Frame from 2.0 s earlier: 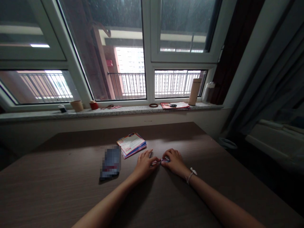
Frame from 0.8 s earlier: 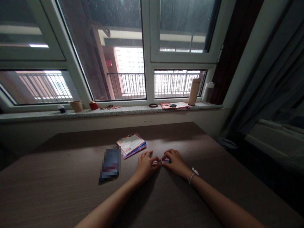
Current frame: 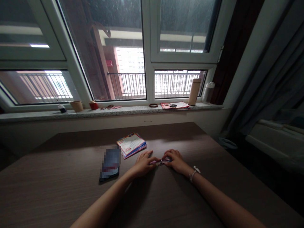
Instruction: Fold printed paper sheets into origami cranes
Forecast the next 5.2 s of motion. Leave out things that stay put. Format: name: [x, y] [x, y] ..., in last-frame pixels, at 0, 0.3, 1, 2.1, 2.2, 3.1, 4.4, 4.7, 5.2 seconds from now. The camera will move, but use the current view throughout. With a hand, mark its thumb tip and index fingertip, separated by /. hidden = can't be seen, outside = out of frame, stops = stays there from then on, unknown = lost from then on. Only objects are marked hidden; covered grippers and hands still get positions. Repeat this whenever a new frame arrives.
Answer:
folded printed paper origami piece: [161, 161] [162, 162] [162, 159] [160, 154] [160, 155] [160, 161] stops
left hand: [155, 165]/[158, 160] [156, 166]/[160, 160] [157, 162]/[159, 160] [158, 162]/[160, 158] stops
right hand: [166, 162]/[163, 159] [168, 162]/[163, 159] [165, 162]/[162, 157] [164, 156]/[165, 158] [164, 157]/[164, 159] stops

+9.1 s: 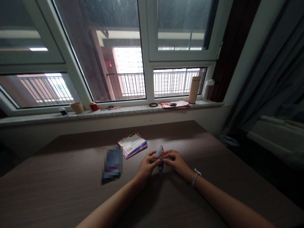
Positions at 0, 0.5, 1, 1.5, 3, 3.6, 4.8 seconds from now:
folded printed paper origami piece: [161, 158] [161, 158] [162, 158] [167, 155] [162, 157] stops
right hand: [163, 160]/[164, 160] [166, 154]/[166, 155] [164, 159]/[163, 159] [168, 157]/[170, 158] [163, 158]/[163, 159] [163, 158]/[164, 159] [164, 159]/[167, 156]

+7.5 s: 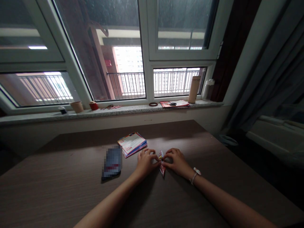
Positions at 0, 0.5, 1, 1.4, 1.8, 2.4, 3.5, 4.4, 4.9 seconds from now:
folded printed paper origami piece: [162, 164] [162, 163] [161, 163] [162, 160] [161, 160] stops
left hand: [159, 163]/[159, 162] [161, 167]/[159, 162] [159, 165]/[159, 161] [158, 162]/[160, 158] [158, 162]/[161, 155] [157, 160]/[159, 154] [156, 157]/[154, 149] [156, 157]/[156, 151] [155, 156]/[155, 149]
right hand: [163, 164]/[163, 160] [164, 175]/[163, 160] [162, 169]/[162, 159] [165, 163]/[164, 158] [165, 162]/[161, 163] stops

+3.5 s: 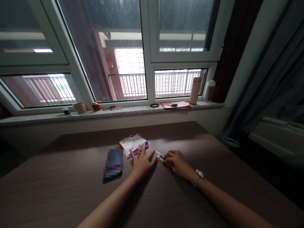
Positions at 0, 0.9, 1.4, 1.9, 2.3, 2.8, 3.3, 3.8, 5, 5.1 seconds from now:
folded printed paper origami piece: [161, 159] [162, 159] [161, 158] [162, 159] [164, 164] stops
left hand: [157, 157]/[155, 150] [157, 158]/[158, 152] [157, 157]/[156, 150] [155, 158]/[155, 154] [159, 164]/[162, 158] [160, 167]/[162, 162] [161, 167]/[162, 161] [163, 167]/[163, 164] stops

